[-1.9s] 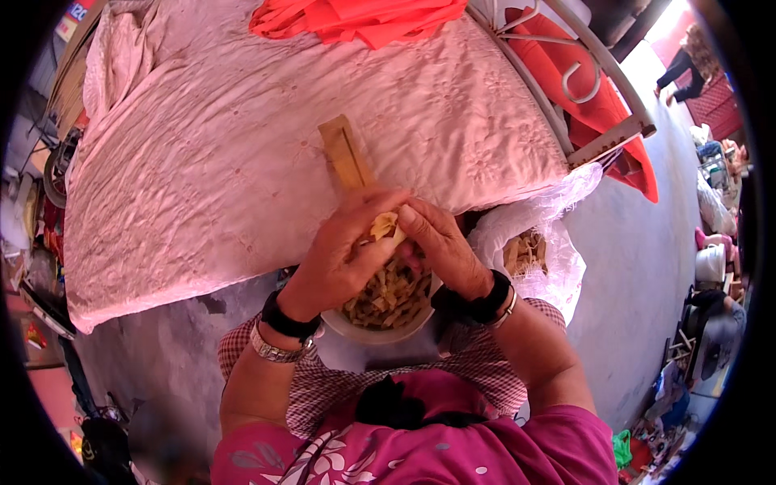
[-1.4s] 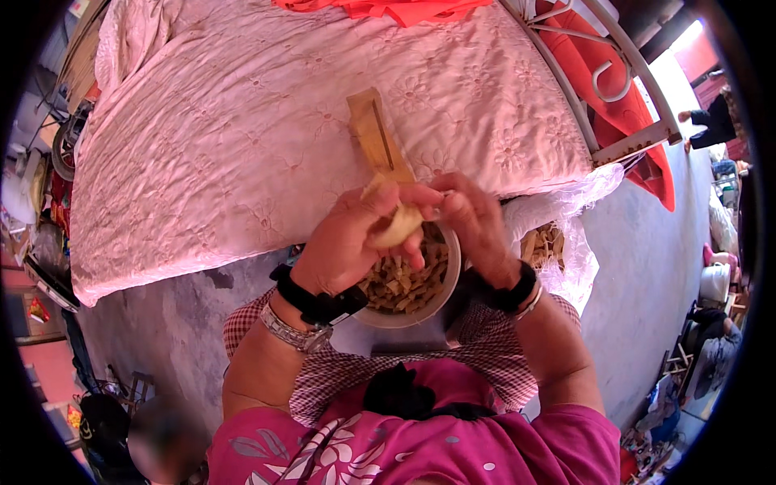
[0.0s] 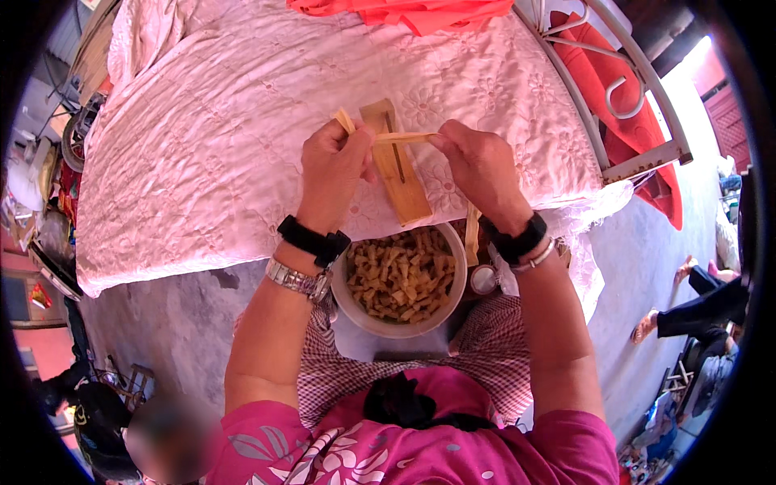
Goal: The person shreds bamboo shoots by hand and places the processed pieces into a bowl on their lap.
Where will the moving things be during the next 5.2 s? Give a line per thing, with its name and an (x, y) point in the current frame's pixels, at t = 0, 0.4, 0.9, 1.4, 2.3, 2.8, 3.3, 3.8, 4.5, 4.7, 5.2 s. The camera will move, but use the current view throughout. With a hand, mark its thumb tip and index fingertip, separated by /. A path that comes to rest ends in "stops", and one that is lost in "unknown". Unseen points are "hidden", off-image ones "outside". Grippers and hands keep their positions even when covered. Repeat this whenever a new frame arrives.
pale yellow bamboo shoot strip: (405, 138) (395, 220) (413, 248) (419, 252) (416, 238) (419, 219) (413, 217) (414, 175) (431, 159) (350, 272) (375, 246)
left hand: (371, 128)/(374, 138) (408, 226)/(388, 246) (418, 247)/(420, 239) (412, 236)/(420, 222) (404, 197)/(438, 192) (358, 176)/(412, 185) (401, 198)/(411, 205) (365, 158)/(372, 166) (377, 194)/(375, 214) (407, 238)/(401, 261) (413, 224)/(419, 239)
right hand: (440, 143)/(448, 146) (422, 240)/(414, 235) (421, 256)/(418, 247) (419, 219)/(418, 239) (439, 217)/(428, 199) (467, 208)/(459, 214) (430, 228)/(425, 229) (456, 186)/(466, 192) (453, 190)/(455, 187) (392, 283)/(389, 276) (397, 286)/(407, 279)

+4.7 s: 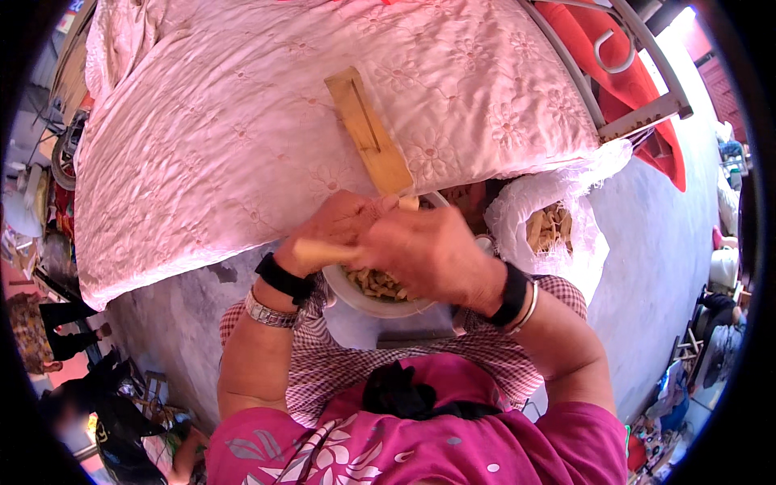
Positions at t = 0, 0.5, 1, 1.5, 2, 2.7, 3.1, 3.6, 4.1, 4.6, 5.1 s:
pale yellow bamboo shoot strip: (330, 252) (352, 222) (377, 188) (395, 206) (392, 201) (401, 202) (391, 210) (397, 195) (386, 188) (371, 185) (383, 184)
left hand: (388, 211)/(386, 237) (392, 195)/(401, 211) (398, 211)/(416, 204) (389, 194)/(388, 182) (395, 211)/(389, 173) (394, 177)/(415, 154) (352, 158)/(420, 163) (373, 168)/(405, 181) (345, 165)/(349, 174) (312, 161)/(324, 169) (348, 168)/(345, 165)
right hand: (373, 260)/(368, 252) (375, 263)/(385, 254) (391, 220)/(384, 196) (411, 189)/(413, 203) (401, 217)/(404, 190) (416, 180)/(409, 173) (451, 173)/(437, 171) (423, 206)/(431, 192) (431, 212)/(442, 206) (445, 211)/(459, 205) (446, 213)/(459, 207)

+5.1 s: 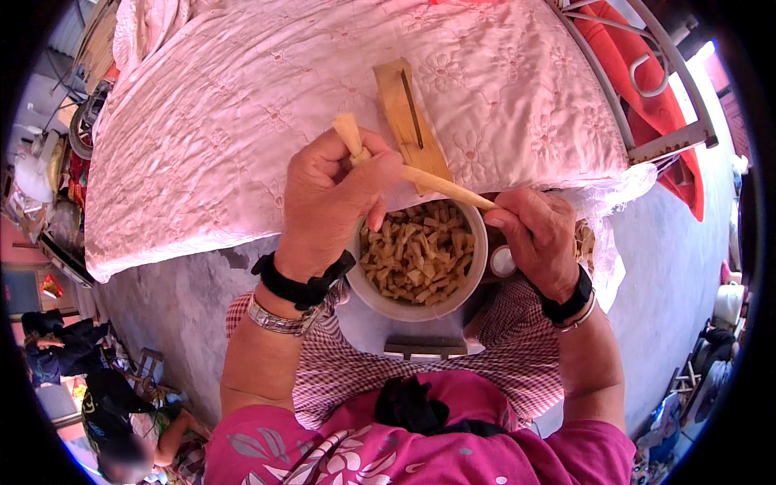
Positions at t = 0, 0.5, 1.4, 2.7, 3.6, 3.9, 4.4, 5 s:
pale yellow bamboo shoot strip: (424, 181) (485, 209) (492, 194) hidden hidden hidden hidden (418, 207)
left hand: (392, 159)/(388, 156) (419, 182)/(489, 218) (451, 248)/(470, 243) (424, 159)/(421, 148) (438, 173)/(432, 157) (441, 171)/(443, 169) (440, 225)/(441, 207) (418, 205)/(421, 200)
right hand: (484, 217)/(497, 212) (563, 188)/(554, 175) (532, 162)/(517, 135) (474, 167)/(468, 155) (481, 164)/(469, 149) (475, 147)/(475, 129) (454, 189)/(449, 168) (446, 194)/(426, 174)

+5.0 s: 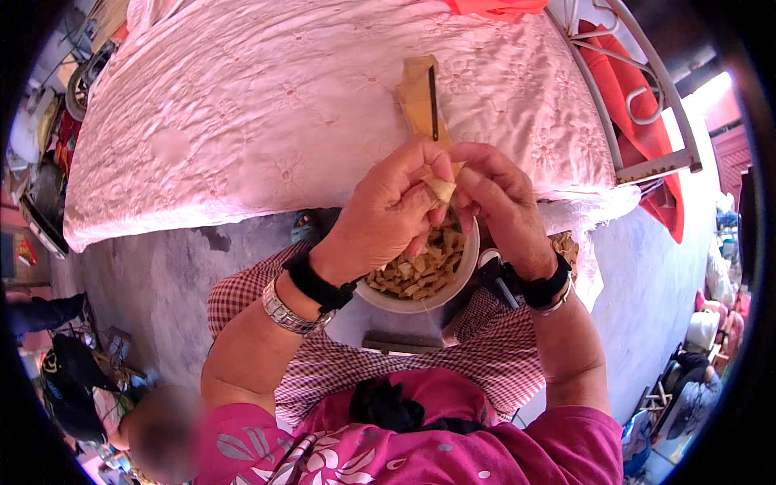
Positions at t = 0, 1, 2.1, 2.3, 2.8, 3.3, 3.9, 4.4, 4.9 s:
pale yellow bamboo shoot strip: (441, 187) (464, 200) (479, 194) (483, 184) (496, 187) (497, 187) (471, 174) (446, 126) (434, 119)
left hand: (443, 185)/(447, 180) (459, 203)/(466, 188) (460, 208)/(480, 181) (465, 201)/(472, 158) (462, 185)/(461, 143) (469, 188)/(473, 149) (458, 150)/(461, 144) (427, 115)/(426, 122) (414, 107)/(412, 112)
right hand: (469, 178)/(450, 159) (487, 184)/(487, 184) (503, 162)/(496, 192) (523, 153)/(494, 179) (481, 179)/(465, 195) (489, 182)/(488, 188) (516, 144)/(491, 162) (473, 116)/(473, 130) (455, 111)/(455, 121)

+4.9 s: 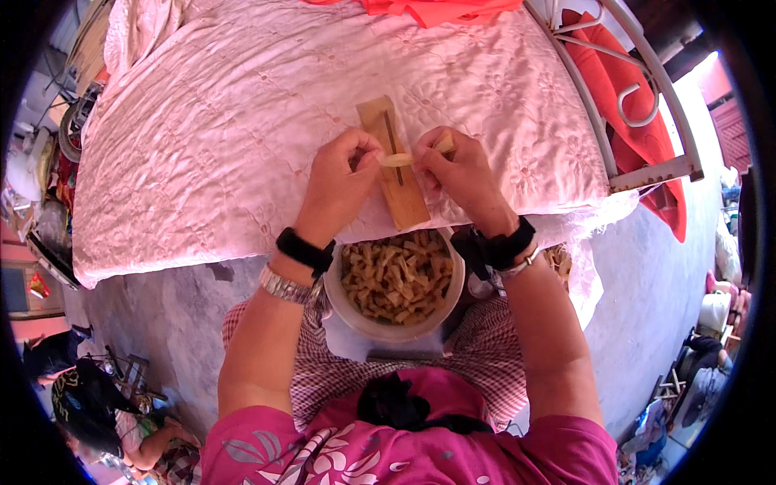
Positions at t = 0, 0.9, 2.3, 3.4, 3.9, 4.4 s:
long pale yellow bamboo shoot strip: hidden hidden (542, 267) (557, 183) (562, 314) (266, 346)
left hand: (376, 152)/(374, 155) (369, 235)/(365, 221) (430, 296)/(436, 274) (534, 315)/(553, 231) (558, 318)/(561, 308) (106, 288)/(136, 200)
right hand: (419, 149)/(421, 158) (458, 219)/(454, 210) (547, 260)/(547, 259) (669, 68)/(629, 64) unknown

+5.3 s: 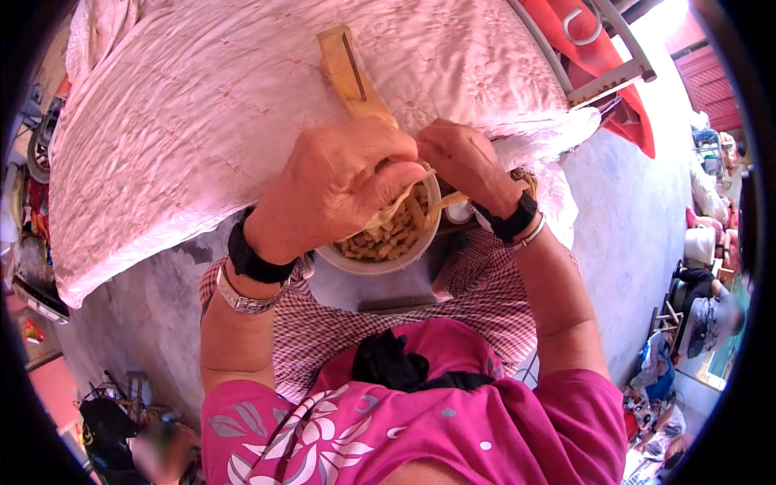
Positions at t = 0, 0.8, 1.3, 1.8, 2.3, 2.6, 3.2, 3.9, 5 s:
long pale yellow bamboo shoot strip: (394, 209) (479, 163) (495, 147) (424, 142) (427, 160) (420, 158) (411, 148) (386, 166) (383, 147)
left hand: (415, 176)/(411, 155) (429, 241)/(411, 242) (402, 226)/(390, 219) (418, 139)/(436, 148) (440, 171)/(425, 190) (421, 153)/(414, 134) (430, 169)/(426, 108) (363, 100)/(416, 132) (362, 120)/(369, 133)
right hand: (415, 145)/(422, 143) (572, 87)/(555, 82) (602, 94)/(585, 85) (439, 165)/(414, 176) (446, 129)/(428, 135) (424, 160)/(414, 142) (430, 120)/(406, 137) (471, 103)/(445, 137) (391, 155)/(395, 164)

